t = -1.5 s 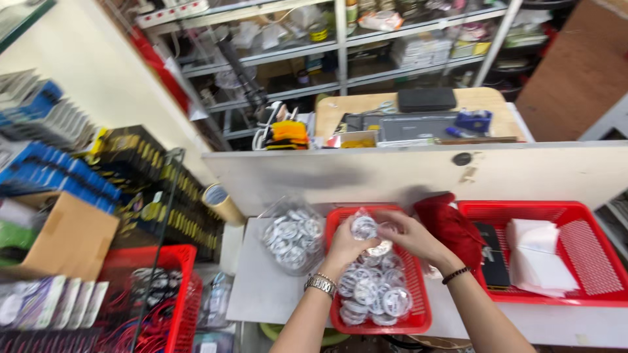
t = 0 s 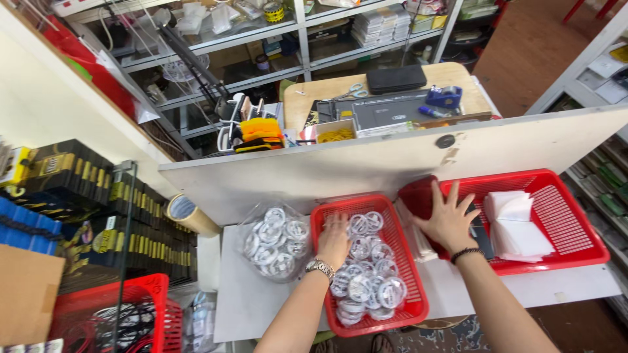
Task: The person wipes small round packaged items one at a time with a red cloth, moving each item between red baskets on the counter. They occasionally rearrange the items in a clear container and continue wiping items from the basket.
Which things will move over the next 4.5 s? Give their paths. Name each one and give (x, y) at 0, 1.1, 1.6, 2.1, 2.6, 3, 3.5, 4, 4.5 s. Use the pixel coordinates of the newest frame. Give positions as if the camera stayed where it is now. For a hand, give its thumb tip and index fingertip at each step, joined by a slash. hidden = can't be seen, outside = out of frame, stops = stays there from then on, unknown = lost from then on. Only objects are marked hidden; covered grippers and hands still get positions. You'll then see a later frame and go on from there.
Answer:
red cloth: (422, 201) (377, 208) (388, 207) (387, 235) (420, 213) (441, 221) stops
packaged coiled white cable: hidden (364, 228) (363, 230) (357, 231) (381, 222) (379, 226) (369, 217) hidden hidden
left hand: (352, 237)/(345, 212) (370, 236)/(371, 221) (360, 227)/(365, 220) (367, 238)/(372, 222) (373, 223)/(370, 211) (370, 218)/(367, 218) (350, 213)/(347, 200) (273, 223)/(262, 207) (289, 251)/(274, 232)
right hand: (410, 220)/(434, 180) (382, 200)/(385, 192) (385, 216)/(396, 193) (391, 227)/(398, 210) (416, 213)/(437, 190) (390, 223)/(389, 215) (386, 215)/(380, 203) (301, 227)/(289, 221) (289, 237)/(285, 229)

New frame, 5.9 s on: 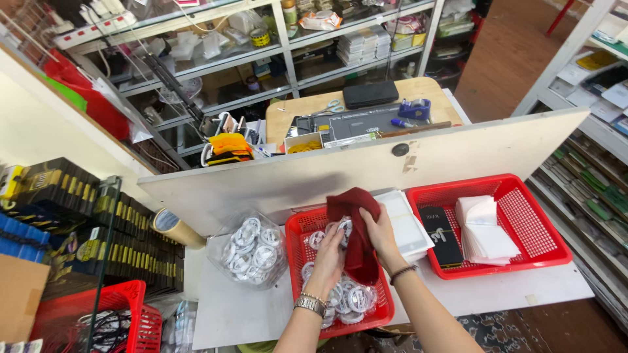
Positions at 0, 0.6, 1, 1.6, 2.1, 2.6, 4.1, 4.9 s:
red cloth: (356, 227) (331, 229) (378, 214) (345, 222) (385, 209) (416, 223) stops
packaged coiled white cable: (342, 230) (326, 245) (316, 254) (339, 239) (339, 223) (360, 206) hidden hidden
packaged coiled white cable: hidden hidden hidden (335, 265) (329, 243) (328, 232) hidden hidden
left hand: (340, 230)/(345, 219) (326, 221)/(330, 210) (317, 245)/(324, 237) (342, 246)/(342, 240) (336, 224)/(337, 221) (323, 216)/(326, 207) (254, 257)/(257, 237) (255, 238)/(255, 223)
right hand: (361, 209)/(365, 200) (333, 233)/(335, 213) (381, 213)/(386, 197) (354, 218)/(361, 205) (376, 209)/(393, 194) (359, 213)/(357, 205) (259, 256)/(261, 244) (270, 233)/(270, 224)

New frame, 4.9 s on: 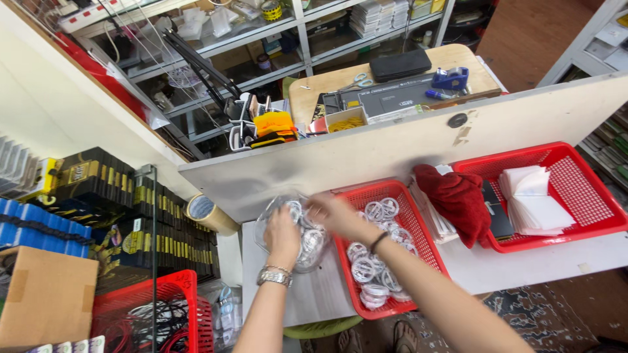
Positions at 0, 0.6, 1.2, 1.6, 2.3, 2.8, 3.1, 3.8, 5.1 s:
red cloth: (456, 201) (425, 192) (423, 190) (423, 182) (367, 198) (428, 186) (442, 194) (442, 194) (420, 191)
packaged coiled white cable: hidden hidden (384, 269) (381, 259) (353, 207) (374, 204) (366, 187) hidden hidden
left hand: (292, 223)/(290, 208) (405, 276)/(402, 259) (382, 278)/(387, 264) (384, 262)/(377, 257) (357, 199)/(351, 190) (368, 199)/(369, 203) (339, 200)/(342, 206) (272, 231)/(271, 218) (384, 256)/(376, 249)
right hand: (311, 218)/(308, 208) (433, 221)/(441, 189) (435, 196)/(444, 176) (435, 187)/(447, 168) (373, 202)/(372, 192) (424, 189)/(448, 166) (369, 192)/(365, 187) (280, 211)/(282, 199) (428, 201)/(425, 171)

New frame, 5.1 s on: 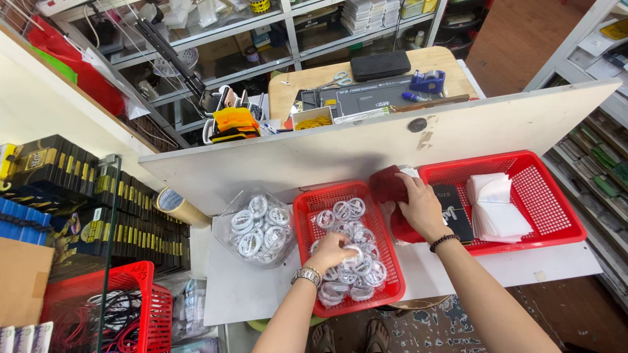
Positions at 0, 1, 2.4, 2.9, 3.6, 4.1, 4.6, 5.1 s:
red cloth: (391, 194) (359, 189) (408, 201) (408, 201) (408, 201) (397, 194) (391, 196) (397, 194)
packaged coiled white cable: (351, 255) (338, 202) (339, 201) (264, 206) hidden hidden hidden hidden
left hand: (356, 256)/(349, 249) (343, 197)/(345, 190) (340, 202)/(336, 192) (257, 221)/(251, 200) (276, 215)/(267, 197) (346, 233)/(341, 220) (346, 237)/(345, 217) (345, 220)/(337, 217)
right hand: (400, 204)/(397, 174) (361, 180)/(372, 166) (352, 192)/(349, 179) (268, 205)/(265, 187) (280, 208)/(276, 199) (387, 222)/(394, 181) (390, 216)/(389, 186) (391, 210)/(390, 180)

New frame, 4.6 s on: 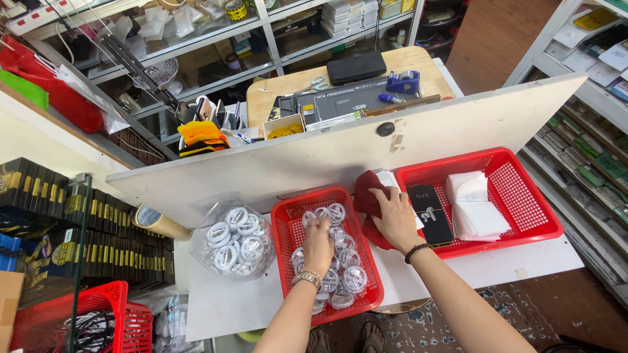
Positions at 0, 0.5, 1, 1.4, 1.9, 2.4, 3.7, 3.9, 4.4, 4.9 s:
red cloth: (371, 199) (375, 198) (327, 210) (344, 201) (328, 215) (366, 186) (393, 199) (393, 199) (393, 199) (391, 193)
clear plastic bag of coiled cables: (234, 242) (234, 242) (234, 242) (234, 242) (234, 242) (234, 242) (246, 235) (243, 232) (236, 232) (233, 240)
packaged coiled white cable: (322, 217) (329, 224) (308, 203) (322, 193) (330, 201) (338, 209) (234, 232) hidden hidden hidden
left hand: (333, 242)/(331, 221) (330, 225)/(323, 222) (310, 209)/(307, 199) (326, 197)/(324, 186) (318, 204)/(328, 197) (341, 209)/(336, 187) (224, 239)/(224, 227) (255, 252)/(245, 232) (260, 218)/(250, 210) (313, 225)/(311, 219)
right hand: (374, 219)/(372, 189) (373, 213)/(370, 183) (324, 194)/(333, 175) (340, 185)/(345, 166) (337, 235)/(329, 211) (369, 178)/(378, 167) (229, 226)/(239, 214) (241, 228)/(237, 217) (288, 182)/(284, 178) (368, 202)/(370, 187)

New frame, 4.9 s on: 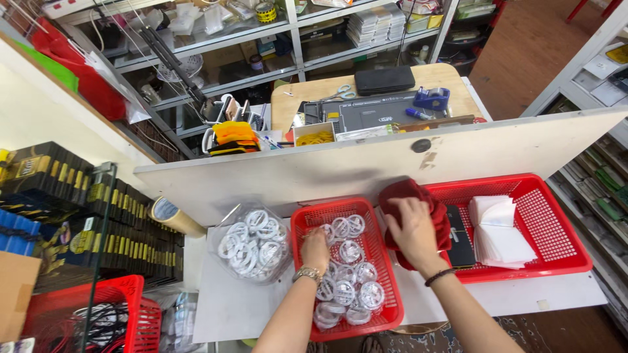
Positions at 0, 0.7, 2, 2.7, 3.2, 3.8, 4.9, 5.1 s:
red cloth: (412, 211) (410, 223) (410, 223) (400, 216) (365, 207) (368, 217) (409, 212) (409, 212)
packaged coiled white cable: hidden (323, 244) (320, 243) (349, 219) (350, 209) (343, 209) (300, 214) (260, 228)
left hand: (327, 235)/(326, 229) (318, 247)/(310, 221) (318, 242)/(321, 238) (344, 218)/(349, 217) (346, 212)/(350, 208) (343, 206)/(350, 210) (293, 213)/(298, 207) (255, 226)/(259, 221)
right hand: (388, 218)/(392, 202) (329, 237)/(324, 236) (344, 230)/(347, 228) (398, 212)/(401, 188) (380, 193)/(379, 180) (366, 198)/(375, 179) (311, 216)/(301, 201) (286, 221)/(270, 215)

